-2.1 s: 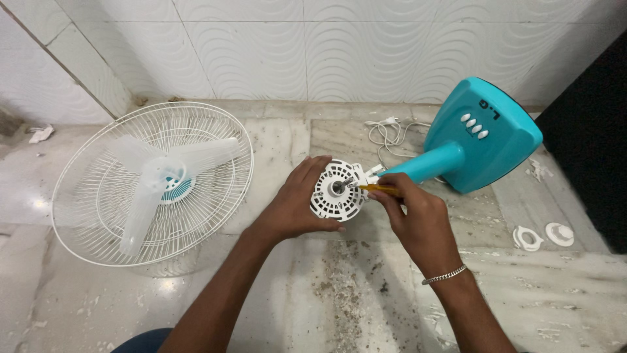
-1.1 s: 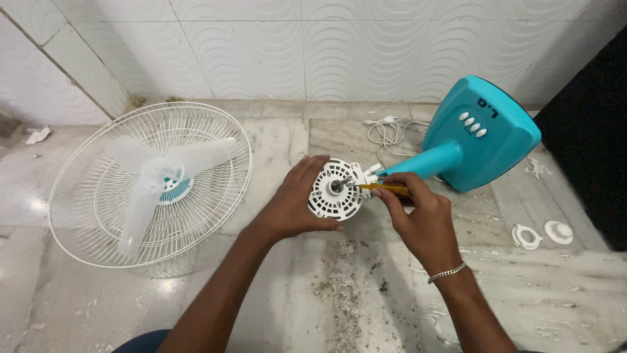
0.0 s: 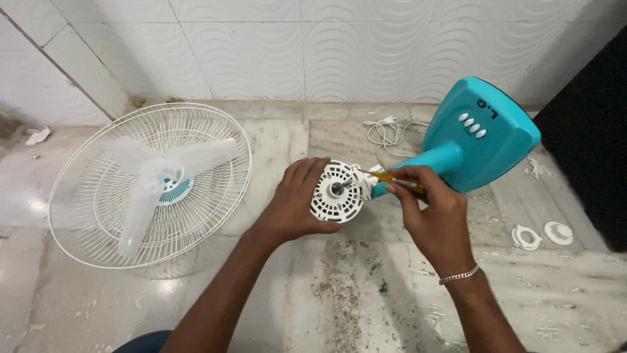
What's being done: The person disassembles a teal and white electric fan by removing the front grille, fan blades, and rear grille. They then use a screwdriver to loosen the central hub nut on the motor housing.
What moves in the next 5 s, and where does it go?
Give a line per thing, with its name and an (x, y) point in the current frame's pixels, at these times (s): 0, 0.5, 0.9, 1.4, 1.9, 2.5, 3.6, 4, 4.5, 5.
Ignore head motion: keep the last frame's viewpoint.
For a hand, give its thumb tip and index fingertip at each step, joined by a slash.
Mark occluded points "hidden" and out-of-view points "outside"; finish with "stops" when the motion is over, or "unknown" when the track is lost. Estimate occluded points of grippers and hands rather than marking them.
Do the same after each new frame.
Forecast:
yellow-handled screwdriver: (388, 177) (383, 186) (381, 187) (380, 188) (389, 181) (382, 189) (368, 191) (380, 183) (381, 190) (381, 192)
right hand: (390, 186)/(397, 173) (382, 190)/(391, 179) (380, 192)/(389, 181) (378, 195)/(386, 181) (392, 186)/(401, 175) (382, 192)/(391, 183) (376, 200)/(375, 187) (387, 193)/(385, 179) (379, 195)/(388, 184) (378, 196)/(386, 187)

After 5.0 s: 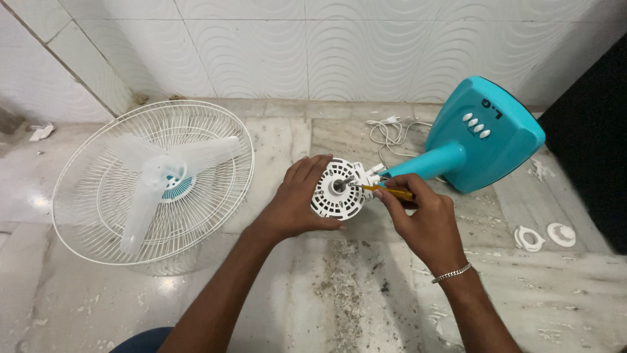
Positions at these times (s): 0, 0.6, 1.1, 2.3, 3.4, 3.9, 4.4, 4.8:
yellow-handled screwdriver: (383, 189) (374, 188) (388, 186) (394, 182) (382, 186) (382, 184) (365, 186) (374, 189)
right hand: (380, 194)/(388, 185) (383, 197)/(381, 181) (388, 189)/(397, 179) (395, 183)/(406, 169) (382, 190)/(389, 177) (380, 189)/(388, 177) (384, 199)/(372, 184) (382, 195)/(381, 182)

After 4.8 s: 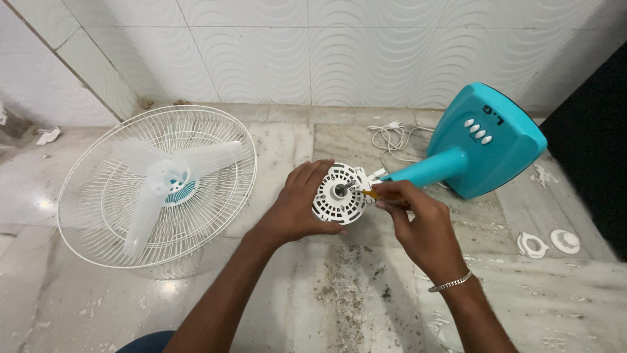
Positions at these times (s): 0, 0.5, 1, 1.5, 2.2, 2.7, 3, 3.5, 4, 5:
yellow-handled screwdriver: (374, 194) (389, 188) (386, 189) (383, 190) (390, 187) (381, 192) (382, 191) (380, 192) (382, 184) (385, 190)
right hand: (383, 201)/(381, 187) (388, 191)/(400, 179) (386, 193)/(395, 182) (382, 194)/(395, 183) (388, 192)/(396, 179) (380, 197)/(387, 185) (381, 196)/(389, 185) (383, 198)/(387, 187) (394, 196)/(391, 181) (385, 194)/(394, 182)

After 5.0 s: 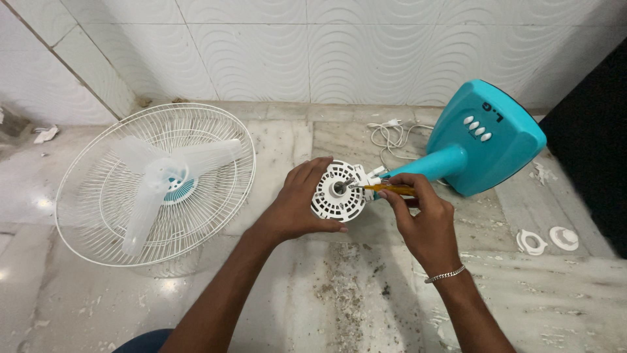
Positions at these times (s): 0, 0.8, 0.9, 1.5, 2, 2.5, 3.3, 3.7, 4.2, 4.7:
yellow-handled screwdriver: (384, 187) (392, 184) (391, 184) (393, 184) (390, 185) (369, 192) (392, 187) (385, 185) stops
right hand: (384, 191)/(393, 180) (392, 189)/(399, 176) (390, 189)/(397, 178) (388, 187)/(399, 175) (388, 188)/(397, 177) (384, 202)/(375, 184) (383, 188)/(395, 181) (381, 187)/(390, 178) (378, 185)/(386, 173) (383, 190)/(385, 176)

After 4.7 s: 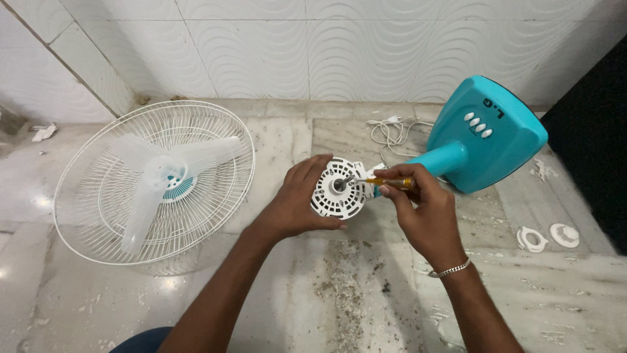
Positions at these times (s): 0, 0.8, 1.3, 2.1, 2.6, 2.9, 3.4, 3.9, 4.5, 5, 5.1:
yellow-handled screwdriver: (385, 181) (389, 183) (389, 183) (408, 178) (408, 245) (405, 253) stops
right hand: (384, 188)/(386, 174) (385, 182)/(393, 181) (383, 181)/(390, 177) (403, 185)/(409, 171) (397, 248)/(413, 246) (400, 227)/(418, 223) (357, 193)/(360, 177) (355, 194)/(356, 182) (355, 195)/(356, 184) (354, 196)/(356, 181) (355, 193)/(358, 179)

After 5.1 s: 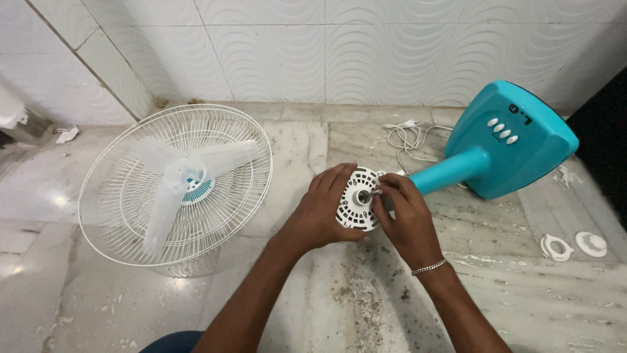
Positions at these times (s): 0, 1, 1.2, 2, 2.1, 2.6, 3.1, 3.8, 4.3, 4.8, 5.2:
small metal screw: (376, 192) (476, 219) (515, 238) (618, 276) hidden hidden hidden hidden hidden hidden hidden
right hand: (374, 200)/(377, 186) (480, 231)/(479, 216) (515, 246)/(514, 233) (596, 271)/(601, 270) (593, 275)/(599, 274) (586, 274)/(592, 272) (586, 273)/(591, 272) (603, 272)/(609, 273) (566, 259)/(579, 252) (573, 256)/(582, 254) (586, 274)/(603, 275)

